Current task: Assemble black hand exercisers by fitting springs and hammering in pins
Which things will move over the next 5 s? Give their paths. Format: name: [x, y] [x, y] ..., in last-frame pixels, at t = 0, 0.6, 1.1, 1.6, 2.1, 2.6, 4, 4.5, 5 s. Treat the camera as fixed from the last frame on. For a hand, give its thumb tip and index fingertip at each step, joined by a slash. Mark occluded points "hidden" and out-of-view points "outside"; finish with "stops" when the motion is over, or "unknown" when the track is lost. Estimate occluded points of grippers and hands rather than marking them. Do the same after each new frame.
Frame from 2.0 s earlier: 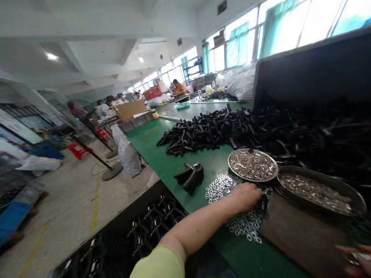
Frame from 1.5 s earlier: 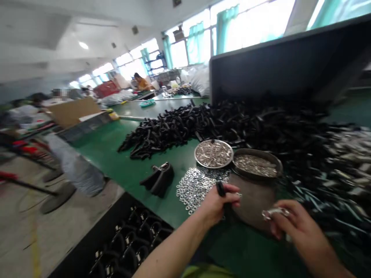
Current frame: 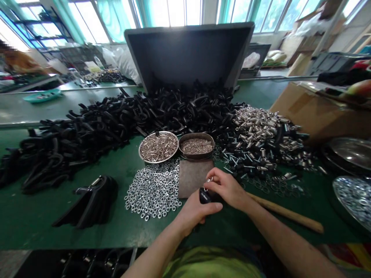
black exerciser handle: [204, 199] [192, 199] [199, 201] [192, 200] [193, 199] [189, 195] [184, 191] [186, 187] [195, 186]
steel coil spring: [209, 183] [198, 179] [202, 181] [197, 179] [187, 176] [184, 174] [179, 173] [183, 170] [198, 174]
adjusting screw with black knob: hidden hidden hidden hidden [205, 181] [196, 185] [195, 184] [196, 182] [199, 190]
left hand: [221, 205]/[215, 198] [193, 181]/[201, 191] [204, 188]/[204, 200] [187, 178]/[201, 190] [190, 177]/[193, 187] [187, 179]/[189, 187] [184, 178]/[187, 184] [187, 176]/[184, 178] [203, 192]/[193, 179]
right hand: [205, 180]/[206, 180] [211, 166]/[210, 170] [204, 187]/[198, 189] [224, 156]/[219, 158] [209, 183]/[204, 180] [198, 189]/[196, 181] [193, 188]/[194, 186] [198, 177]/[194, 177] [183, 151]/[182, 154]

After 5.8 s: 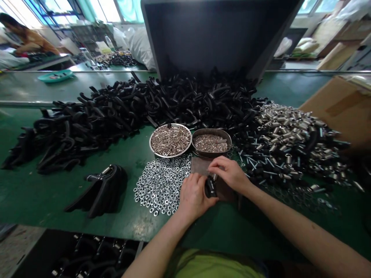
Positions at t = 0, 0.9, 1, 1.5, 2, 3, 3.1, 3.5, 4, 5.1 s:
wooden-handled hammer: [302, 227] [302, 227] [302, 227] [302, 227] [302, 227] [302, 227] [288, 209] [286, 207] [273, 211] hidden
black exerciser handle: [209, 189] [211, 190] [211, 190] [198, 177] [203, 193] [210, 191] [209, 190] [209, 189] [209, 189] [225, 199]
steel coil spring: [214, 178] [217, 176] [217, 176] [213, 171] [207, 168] [220, 180] [220, 180] [220, 180] hidden [225, 176]
adjusting screw with black knob: [213, 194] hidden hidden hidden [199, 178] [214, 196] [215, 196] [215, 196] [215, 196] hidden
left hand: [215, 199]/[208, 181] [217, 200]/[214, 177] [216, 200]/[214, 177] [209, 178]/[202, 168] [195, 173]/[203, 176] [215, 202]/[214, 178] [215, 202]/[210, 179] [215, 200]/[211, 181] [215, 201]/[211, 181] [134, 121]/[129, 119]
right hand: [208, 167]/[209, 171] [212, 149]/[209, 147] [210, 151]/[208, 148] [221, 143]/[217, 142] [213, 177]/[213, 180] [233, 183]/[227, 179] [247, 192]/[248, 187] [266, 193]/[253, 183] [251, 193]/[238, 183] [223, 184]/[220, 185]

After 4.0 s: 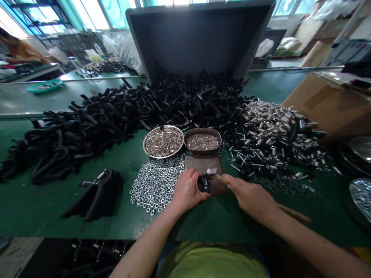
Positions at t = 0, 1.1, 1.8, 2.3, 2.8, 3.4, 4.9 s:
wooden-handled hammer: [252, 195] hidden [280, 206] stops
black exerciser handle: [202, 184] [218, 192] [218, 198] [221, 213] [210, 206] [208, 203] [205, 188]
steel coil spring: hidden [217, 170] [213, 169] [214, 179] [206, 179] [205, 184] [199, 168]
adjusting screw with black knob: [208, 190] hidden hidden [232, 198] [216, 196] hidden [212, 176]
black hooked exerciser handle: hidden [119, 127] [181, 179] [199, 194] [194, 191] [195, 192] [189, 184]
left hand: [208, 194]/[203, 177] [127, 125]/[121, 123] [195, 176]/[192, 167] [225, 204]/[211, 191] [211, 199]/[197, 165] [211, 205]/[200, 174] [179, 169]/[179, 168]
right hand: [237, 183]/[227, 175] [215, 178]/[212, 180] [218, 174]/[214, 178] [217, 189]/[214, 195] [209, 182]/[204, 191] [202, 185]/[204, 186] [183, 145]/[180, 147]

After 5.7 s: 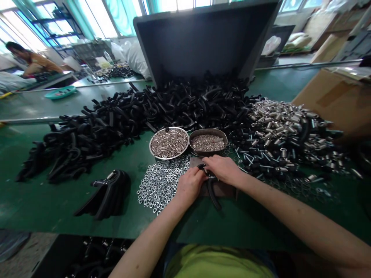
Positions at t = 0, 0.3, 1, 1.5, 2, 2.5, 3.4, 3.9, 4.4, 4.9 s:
wooden-handled hammer: [287, 208] [286, 208] [260, 199] [259, 212] [247, 186] [247, 186] [247, 186] [247, 186] [292, 213] [258, 187]
black exerciser handle: [212, 192] [212, 191] [212, 201] [211, 203] [195, 183] [204, 179] [203, 190] [201, 195] stops
steel coil spring: [206, 170] [206, 170] [208, 178] [208, 178] [212, 173] stops
adjusting screw with black knob: [219, 179] [219, 179] [222, 188] [209, 178] [199, 169] [199, 175] [199, 176] hidden hidden hidden
black hooked exerciser handle: [200, 173] [197, 178] [199, 184] [199, 184] [211, 193] [220, 193] stops
left hand: [206, 178]/[204, 178] [197, 187]/[203, 174] [197, 195]/[201, 184] [196, 196]/[203, 185] [211, 190]/[211, 183] [213, 192]/[212, 180] [207, 144]/[206, 144] [213, 181]/[212, 181] stops
right hand: [208, 167]/[206, 165] [259, 196]/[265, 196] [254, 190]/[245, 185] [239, 201]/[228, 187] [237, 161]/[232, 160] [210, 146]/[211, 147] [218, 168]/[217, 169] [216, 169]/[215, 169] [267, 201]/[271, 200] [245, 180]/[233, 170]

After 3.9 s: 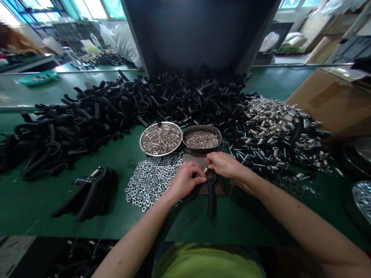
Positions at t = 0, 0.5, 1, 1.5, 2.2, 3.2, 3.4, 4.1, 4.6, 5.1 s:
wooden-handled hammer: [243, 189] [280, 211] [250, 188] [251, 191] [258, 212] [269, 202] [273, 203] [290, 220] stops
black exerciser handle: [193, 193] [194, 193] [193, 194] [198, 184] [196, 184] [68, 192] [71, 193] stops
steel coil spring: [206, 170] [206, 170] [205, 170] [205, 171] [204, 171] [83, 171] hidden hidden hidden [67, 180]
adjusting screw with black knob: hidden hidden hidden hidden [191, 174] [68, 180] hidden hidden hidden hidden
black hooked exerciser handle: [212, 192] [213, 191] [213, 191] [213, 192] [213, 193] [81, 193] [77, 197] stops
black exerciser handle: hidden hidden hidden hidden hidden hidden hidden hidden [155, 101] [150, 167]
steel coil spring: hidden hidden hidden hidden hidden hidden hidden hidden [253, 134] [229, 175]
left hand: [205, 180]/[204, 179] [207, 179]/[205, 179] [206, 180]/[204, 178] [205, 183]/[201, 175] [199, 190]/[198, 189] [68, 189]/[68, 189] [110, 154]/[107, 151] [181, 124]/[174, 122] [159, 99]/[156, 101] [166, 167]/[162, 163]
right hand: [209, 166]/[208, 167] [257, 198]/[260, 197] [237, 179]/[226, 168] [237, 178]/[228, 166] [239, 197]/[226, 181] [261, 204]/[256, 190] [257, 200]/[254, 188] [258, 149]/[252, 148] [252, 136]/[251, 135] [227, 175]/[222, 174]

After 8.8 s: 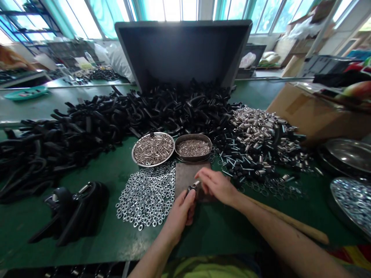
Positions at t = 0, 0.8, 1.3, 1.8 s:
black exerciser handle: [190, 201] [188, 205] [183, 200] [179, 198]
steel coil spring: [197, 184] [181, 180] [177, 178] [174, 179]
adjusting screw with black knob: hidden [198, 190] [192, 189] [190, 191]
left hand: [194, 189]/[196, 199] [183, 183]/[186, 190] [182, 184]/[183, 188] [180, 183]/[182, 184]
right hand: [201, 172]/[197, 179] [203, 192]/[196, 189] [191, 189]/[192, 191] [191, 188]/[187, 182]

